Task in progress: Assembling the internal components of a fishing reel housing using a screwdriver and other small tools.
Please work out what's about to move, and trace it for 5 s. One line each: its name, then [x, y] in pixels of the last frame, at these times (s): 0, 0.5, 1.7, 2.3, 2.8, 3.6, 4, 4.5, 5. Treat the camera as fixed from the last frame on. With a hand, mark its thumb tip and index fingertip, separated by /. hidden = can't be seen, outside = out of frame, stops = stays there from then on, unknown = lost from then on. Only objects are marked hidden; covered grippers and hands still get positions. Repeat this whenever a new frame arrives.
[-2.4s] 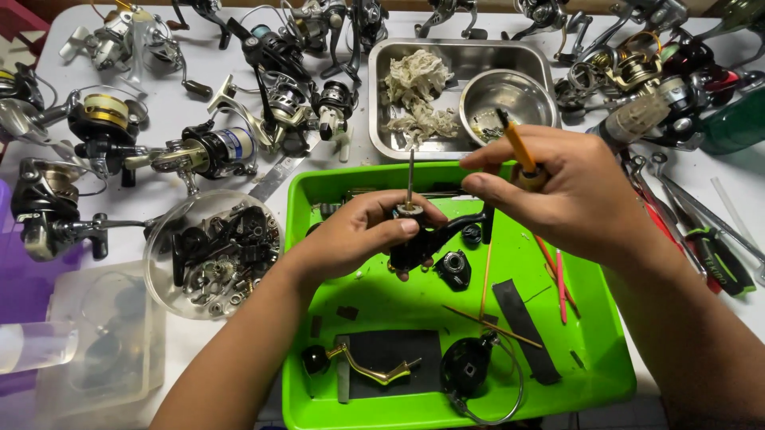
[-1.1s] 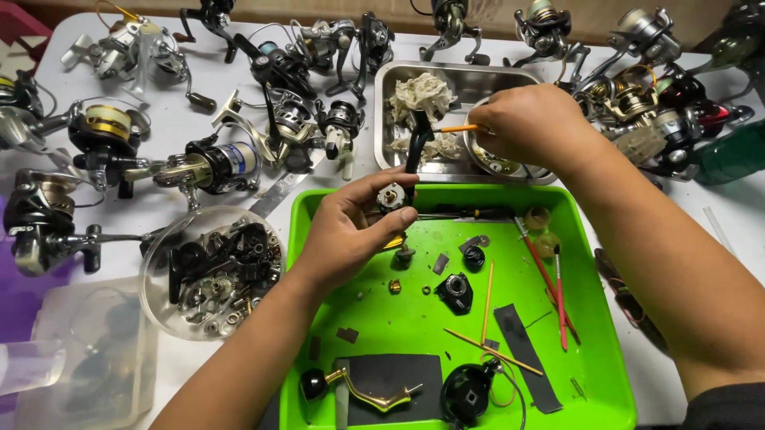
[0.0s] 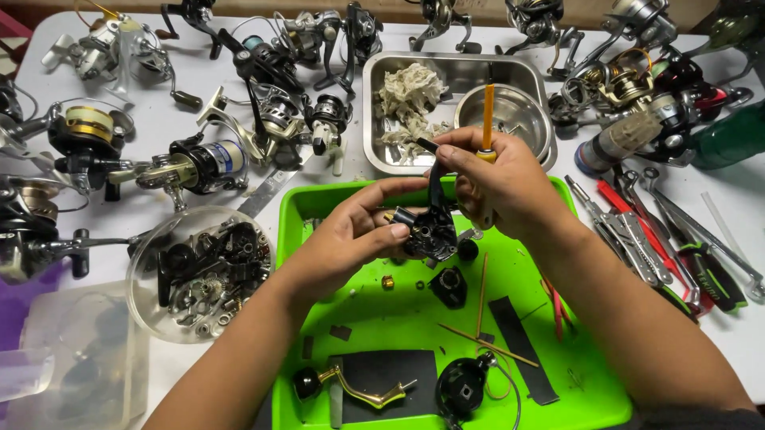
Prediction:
black reel housing: [430, 229] [432, 233] [433, 235] [431, 231] [435, 237] [395, 197] [386, 190] stops
orange and yellow screwdriver: [486, 155] [489, 161] [497, 163] [497, 158] [490, 162] [497, 153] [489, 159] [476, 183] [471, 194]
left hand: [395, 230]/[412, 184] [395, 232]/[416, 185] [404, 221]/[437, 205] [397, 218]/[438, 205] [411, 243]/[436, 205] [378, 192]/[409, 174] [371, 185]/[395, 166] [376, 180]/[394, 163] [375, 179]/[396, 162]
right hand: [445, 151]/[439, 147] [449, 157]/[439, 150] [458, 150]/[435, 137] [466, 149]/[439, 134] [460, 152]/[429, 141] [471, 124]/[447, 116] [448, 149]/[436, 135] [434, 181]/[425, 164] [427, 189]/[415, 175]

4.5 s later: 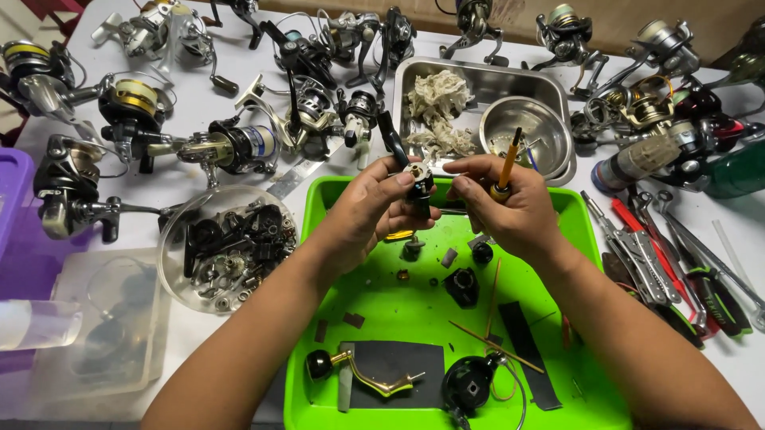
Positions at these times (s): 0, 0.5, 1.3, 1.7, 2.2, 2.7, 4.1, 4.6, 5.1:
black reel housing: [417, 189] [418, 188] [419, 190] [421, 197] [419, 192] [413, 192] [417, 193] [418, 196] [427, 203]
orange and yellow screwdriver: [501, 189] [496, 199] [495, 200] [496, 210] [624, 233] [541, 318] [527, 321] stops
thin wooden stick: [496, 346] [496, 346] [496, 346] [496, 346] [496, 346] [496, 346] [527, 276] [579, 200] [538, 231]
left hand: [410, 176]/[423, 163] [409, 174]/[426, 162] [411, 176]/[431, 164] [415, 181]/[438, 173] [412, 184]/[433, 169] [407, 183]/[427, 165] [409, 186]/[429, 174] [411, 188]/[430, 170] [421, 195]/[437, 176]
right hand: [461, 183]/[453, 167] [454, 190]/[444, 175] [447, 195]/[438, 179] [440, 205]/[436, 189] [614, 240]/[618, 217] [523, 338]/[536, 310] [512, 278]/[504, 277] [525, 217]/[514, 216] [470, 221]/[485, 216]

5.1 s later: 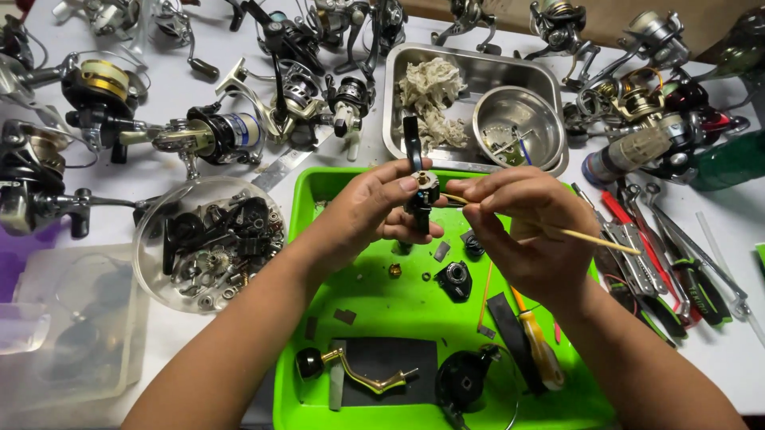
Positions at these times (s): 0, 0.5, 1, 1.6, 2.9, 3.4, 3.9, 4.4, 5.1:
thin wooden stick: [541, 225] [521, 244] [516, 250] [511, 251] [496, 253] [507, 241] [508, 239] [502, 245] [507, 241]
left hand: [417, 187]/[432, 167] [421, 193]/[444, 171] [422, 193]/[449, 184] [424, 195]/[447, 190] [422, 193]/[446, 181] stops
right hand: [469, 214]/[486, 209] [459, 224]/[467, 227] [455, 228]/[468, 231] [452, 231]/[470, 235] [443, 236]/[456, 235] [453, 223]/[471, 231] [452, 228]/[475, 230] [450, 231]/[466, 240] [450, 220]/[470, 228]

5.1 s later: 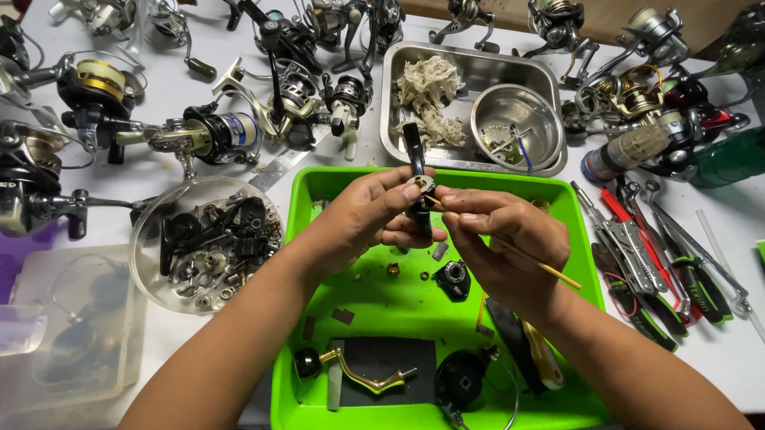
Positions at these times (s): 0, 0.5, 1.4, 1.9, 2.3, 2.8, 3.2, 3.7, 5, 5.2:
thin wooden stick: [503, 241] [504, 239] [508, 239] [506, 241] [511, 239] [514, 235] [513, 221] [514, 217] stops
left hand: [419, 192]/[439, 180] [419, 192]/[440, 179] [418, 189]/[434, 170] [419, 187]/[431, 168] [420, 191]/[430, 166] [421, 192]/[431, 164] [422, 191]/[432, 165] [422, 191]/[428, 172] [420, 193]/[424, 160] [420, 193]/[424, 159]
right hand: [446, 220]/[466, 228] [446, 222]/[468, 228] [452, 223]/[475, 225] [449, 223]/[472, 227] [455, 222]/[478, 224] [453, 225]/[474, 222] [456, 216]/[476, 211] stops

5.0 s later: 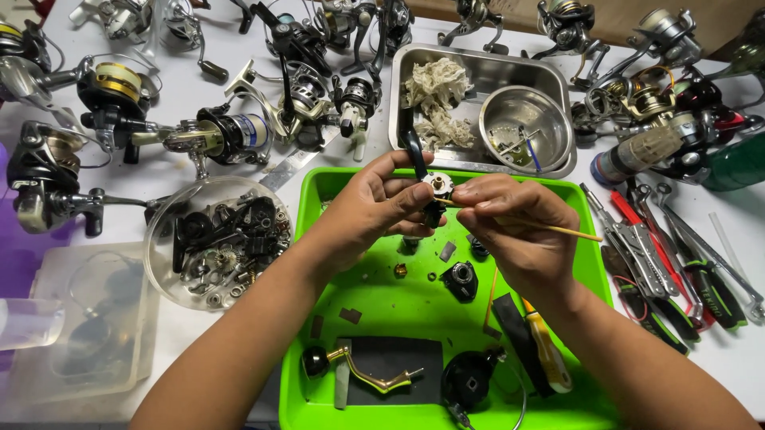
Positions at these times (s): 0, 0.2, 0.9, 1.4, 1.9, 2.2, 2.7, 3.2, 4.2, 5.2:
black reel housing: [434, 197] [435, 197] [434, 198] [421, 174] [407, 161] [405, 160] [402, 156] [403, 159] [405, 163] [434, 207]
thin wooden stick: [519, 220] [521, 215] [520, 210] [563, 195] [538, 212] [542, 215] [556, 215] [502, 247] [493, 269] [473, 331]
left hand: [428, 193]/[432, 161] [428, 194]/[432, 160] [428, 191]/[430, 161] [414, 171]/[414, 144] [396, 158]/[394, 133] [395, 154]/[393, 131] [389, 152]/[387, 127] [390, 154]/[386, 125] [392, 160]/[390, 131] [436, 207]/[435, 154]
right hand: [465, 220]/[486, 216] [466, 216]/[487, 211] [467, 213]/[489, 207] [507, 204]/[525, 194] [490, 226]/[505, 217] [499, 230]/[514, 222] [501, 228]/[514, 220] [463, 258]/[451, 250] [487, 306]/[470, 266] [466, 266]/[484, 222]

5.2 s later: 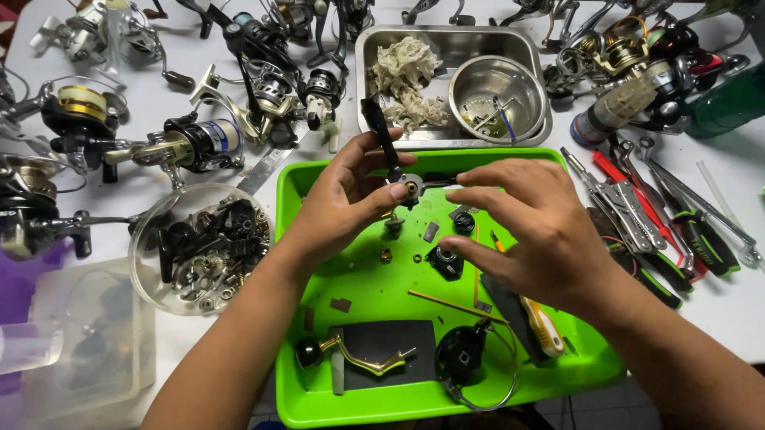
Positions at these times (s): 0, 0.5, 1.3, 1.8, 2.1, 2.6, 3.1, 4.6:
black reel housing: [404, 189] [407, 155] [422, 204] [377, 202] [375, 197] [363, 193] [358, 188] [360, 188]
orange and yellow screwdriver: [524, 295] [524, 295] [524, 295] [518, 277] [535, 277] [531, 210] [489, 216] [482, 223]
left hand: [404, 188]/[401, 136] [399, 169]/[383, 116] [429, 211]/[439, 164] [395, 209]/[387, 160] [396, 205]/[384, 149] [388, 199]/[371, 150] [385, 193]/[364, 147] [390, 189]/[371, 162]
right hand: [441, 243]/[451, 198] [407, 170]/[427, 147] [471, 231]/[478, 172] [519, 323]/[514, 270] [547, 298]/[544, 259] [561, 232]/[538, 190] [496, 235]/[493, 207] [492, 230]/[481, 215]

